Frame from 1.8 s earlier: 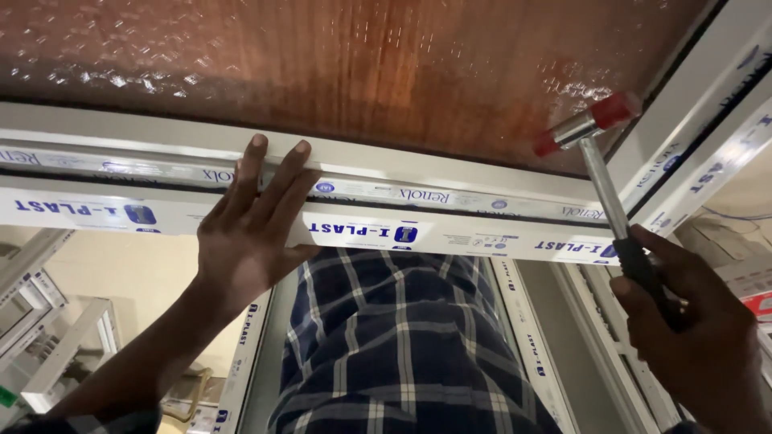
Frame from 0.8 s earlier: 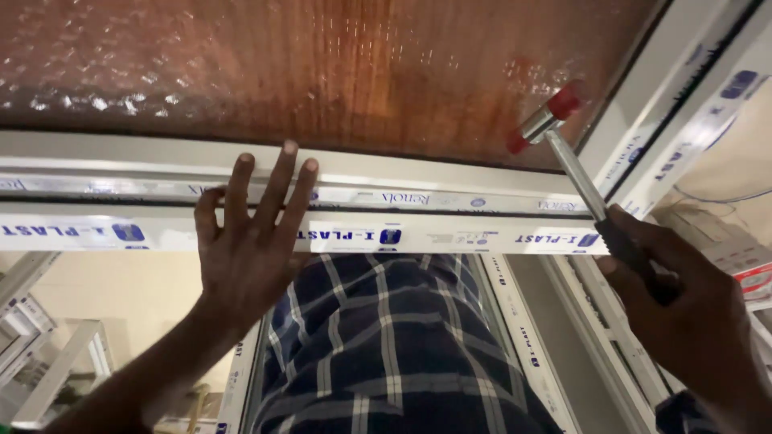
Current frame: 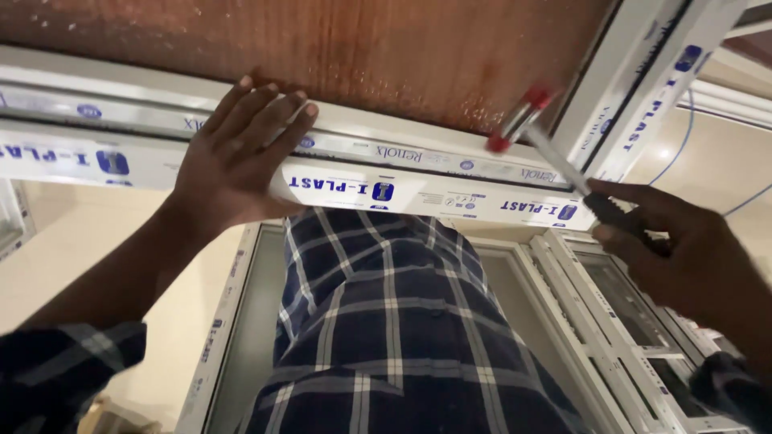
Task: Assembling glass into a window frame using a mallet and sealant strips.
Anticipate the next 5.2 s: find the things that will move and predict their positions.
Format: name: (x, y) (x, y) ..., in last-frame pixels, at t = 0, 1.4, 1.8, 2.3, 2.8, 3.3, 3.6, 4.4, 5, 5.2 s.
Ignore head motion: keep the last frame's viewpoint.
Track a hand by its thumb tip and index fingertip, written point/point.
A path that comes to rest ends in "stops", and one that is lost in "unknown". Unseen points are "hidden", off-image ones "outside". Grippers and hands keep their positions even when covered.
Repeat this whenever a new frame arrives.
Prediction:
red-tipped mallet with black grip: (577, 181) (596, 176) (660, 137) (603, 204) (591, 201) (571, 161) (524, 184) (493, 96) (515, 54) (515, 54)
long white glazing bead strip: (199, 93) (200, 77) (199, 82) (187, 79) (180, 78) (155, 79) (147, 72) (152, 81) (158, 80) (161, 75)
left hand: (326, 213)/(310, 115) (321, 216)/(318, 116) (308, 211)/(319, 116) (303, 217)/(314, 120) (321, 216)/(328, 123) (324, 190)/(355, 127) (335, 167)/(355, 128) (226, 141)/(213, 142) (225, 131)/(194, 122) (234, 123)/(206, 113)
right hand: (613, 231)/(615, 196) (602, 225)/(605, 175) (645, 221)/(651, 209) (615, 251)/(617, 209) (618, 237)/(624, 186) (585, 222)/(592, 160) (557, 225)/(560, 170) (536, 137)/(532, 97) (375, 160)/(397, 124) (362, 153)/(379, 128)

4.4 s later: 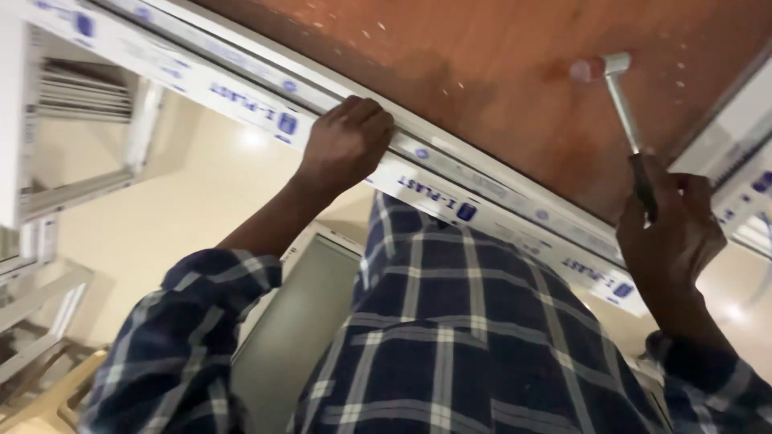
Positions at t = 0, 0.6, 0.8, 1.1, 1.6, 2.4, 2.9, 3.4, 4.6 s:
red-tipped mallet with black grip: (632, 139) (659, 111) stops
long white glazing bead strip: (332, 84) (334, 85) (337, 82) (335, 84) (332, 75) (333, 62) (329, 61) (336, 10) (419, 99)
left hand: (394, 132)/(385, 130) (387, 127)/(368, 115) (395, 124)/(377, 112) (398, 123)/(379, 118) (406, 117)/(392, 117) (406, 99)/(383, 95) (407, 101)/(385, 105) (491, 213)/(508, 200) (488, 208)/(494, 200)
right hand: (639, 195)/(644, 159) (489, 182)/(518, 157) (481, 173)/(502, 157) (479, 168)/(495, 149) (483, 161)/(507, 139) (509, 146)/(516, 137) (562, 212)/(583, 197) (680, 108)/(689, 96) (530, 225)/(536, 217)

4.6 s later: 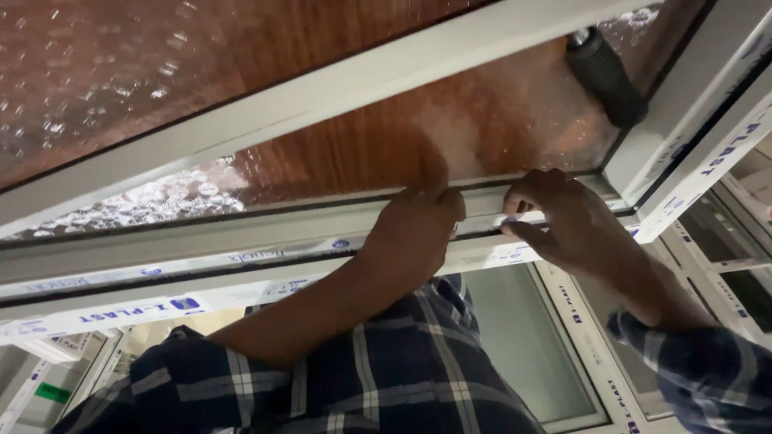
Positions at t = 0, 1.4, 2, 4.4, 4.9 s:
scraper with teal collar and wooden handle: hidden hidden hidden (592, 359) (623, 309)
left hand: (445, 228)/(450, 212) (510, 218)/(484, 192) (506, 168)/(502, 130) unknown
right hand: (506, 223)/(512, 207) (534, 261)/(550, 242) (603, 312)/(617, 300) outside unknown

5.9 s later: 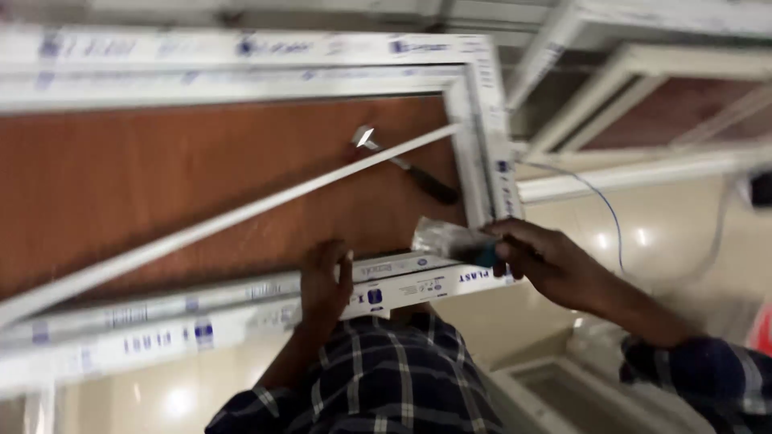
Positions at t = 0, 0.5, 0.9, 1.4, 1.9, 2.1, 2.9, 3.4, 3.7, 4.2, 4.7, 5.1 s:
long white glazing bead strip: (223, 222) (223, 222) (223, 222) (211, 199) hidden hidden hidden hidden hidden hidden hidden hidden
scraper with teal collar and wooden handle: (495, 254) (307, 182) (283, 189) (318, 118) (309, 160) (306, 176) (285, 188) (294, 184) (302, 182) (308, 176) stops
left hand: (348, 259)/(345, 244) (189, 343)/(170, 369) (192, 330)/(193, 354) (205, 330)/(196, 353) (213, 319)/(199, 352) (212, 309)/(195, 355) (208, 308)/(200, 338) (214, 307)/(202, 335) (217, 306)/(197, 337) (218, 300)/(187, 336) (212, 295)/(190, 325) (229, 289)/(197, 340)
right hand: (497, 249)/(484, 247) (241, 254)/(233, 232) (227, 272)/(214, 251) (248, 191)/(218, 163) unknown

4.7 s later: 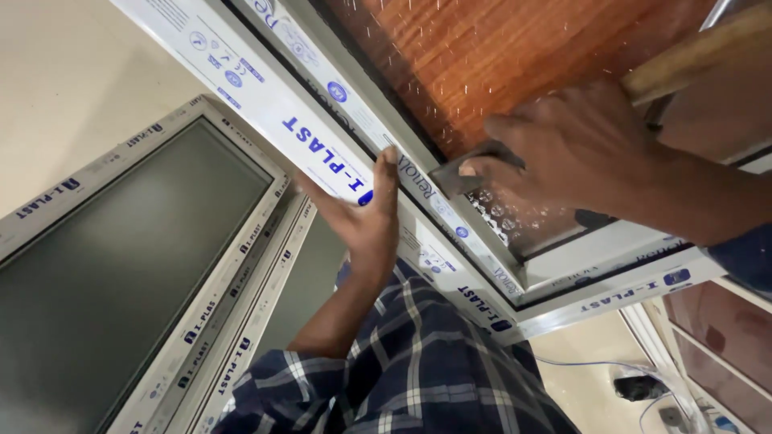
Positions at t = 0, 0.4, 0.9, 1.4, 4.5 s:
red-tipped mallet with black grip: (661, 108) (661, 108) (661, 108) (661, 108) (691, 208)
scraper with teal collar and wooden handle: (579, 115) (580, 121) (582, 122) (631, 89) (573, 145)
left hand: (389, 155)/(311, 137) (404, 160)/(299, 157) (404, 153)/(327, 130) (748, 93)/(713, 77) (657, 133)/(642, 108)
right hand: (478, 175)/(518, 137) (464, 184)/(503, 149) (461, 179)/(489, 131) (503, 190)/(518, 166) (622, 230)/(631, 219)

